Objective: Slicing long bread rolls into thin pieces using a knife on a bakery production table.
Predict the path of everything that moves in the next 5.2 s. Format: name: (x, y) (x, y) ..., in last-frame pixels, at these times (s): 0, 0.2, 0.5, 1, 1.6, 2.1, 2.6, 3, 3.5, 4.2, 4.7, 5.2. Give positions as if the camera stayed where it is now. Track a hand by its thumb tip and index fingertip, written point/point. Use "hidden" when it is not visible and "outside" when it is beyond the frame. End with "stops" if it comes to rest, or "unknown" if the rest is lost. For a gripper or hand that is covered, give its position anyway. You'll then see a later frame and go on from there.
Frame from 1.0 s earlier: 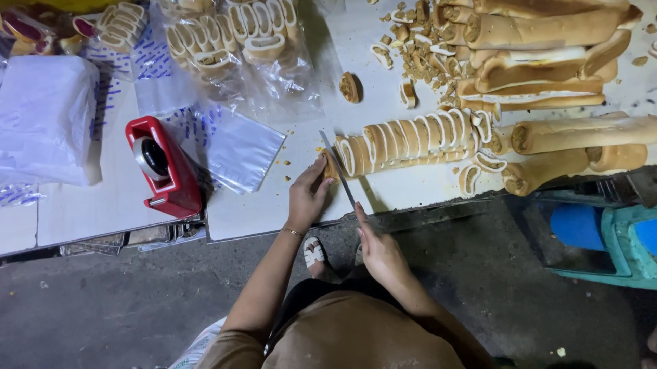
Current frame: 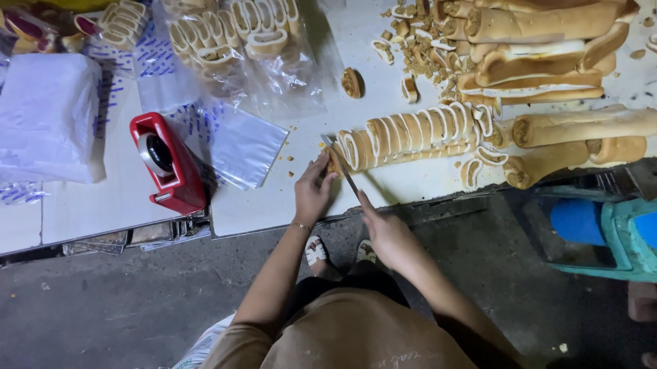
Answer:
long knife with green handle: (346, 176) (337, 164) (350, 185) (350, 189) (338, 175) (365, 231) (441, 163) (369, 178) (451, 201) (618, 59) (607, 83) (607, 83)
clear plastic bag: (244, 148) (244, 148) (244, 148) (244, 148) (244, 148) (244, 148) (244, 148) (244, 148) (244, 148) (256, 139) (560, 145) (512, 205)
left hand: (339, 174)/(329, 154) (339, 175)/(329, 155) (338, 174)/(329, 155) (337, 174)/(329, 154) (338, 174)/(328, 154) (333, 170)/(325, 151) (333, 82)/(305, 55) (330, 153)/(327, 146) (315, 178)/(308, 159) (247, 131)/(247, 122) (503, 146)/(502, 142) (503, 174)/(500, 179)
right hand: (365, 221)/(359, 196) (354, 206)/(348, 181) (368, 225)/(361, 200) (365, 231)/(356, 204) (351, 217)/(346, 192) (394, 296)/(387, 257) (484, 215)/(481, 181) (417, 220)/(406, 188) (462, 214)/(473, 189) (584, 100)/(593, 82) (629, 140)/(635, 139) (574, 187)/(567, 196)

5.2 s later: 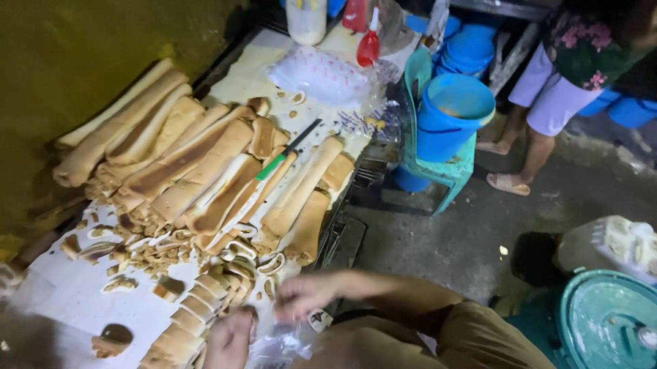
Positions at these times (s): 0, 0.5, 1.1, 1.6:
row of sliced bread roll pieces: (193, 320) (193, 320) (183, 342) (134, 326)
clear plastic bag: (275, 340) outside hidden hidden
left hand: (250, 323)/(252, 328) outside outside outside
right hand: (277, 304)/(285, 308) (227, 286)/(217, 286) (214, 327)/(212, 276) (184, 344)/(151, 313)

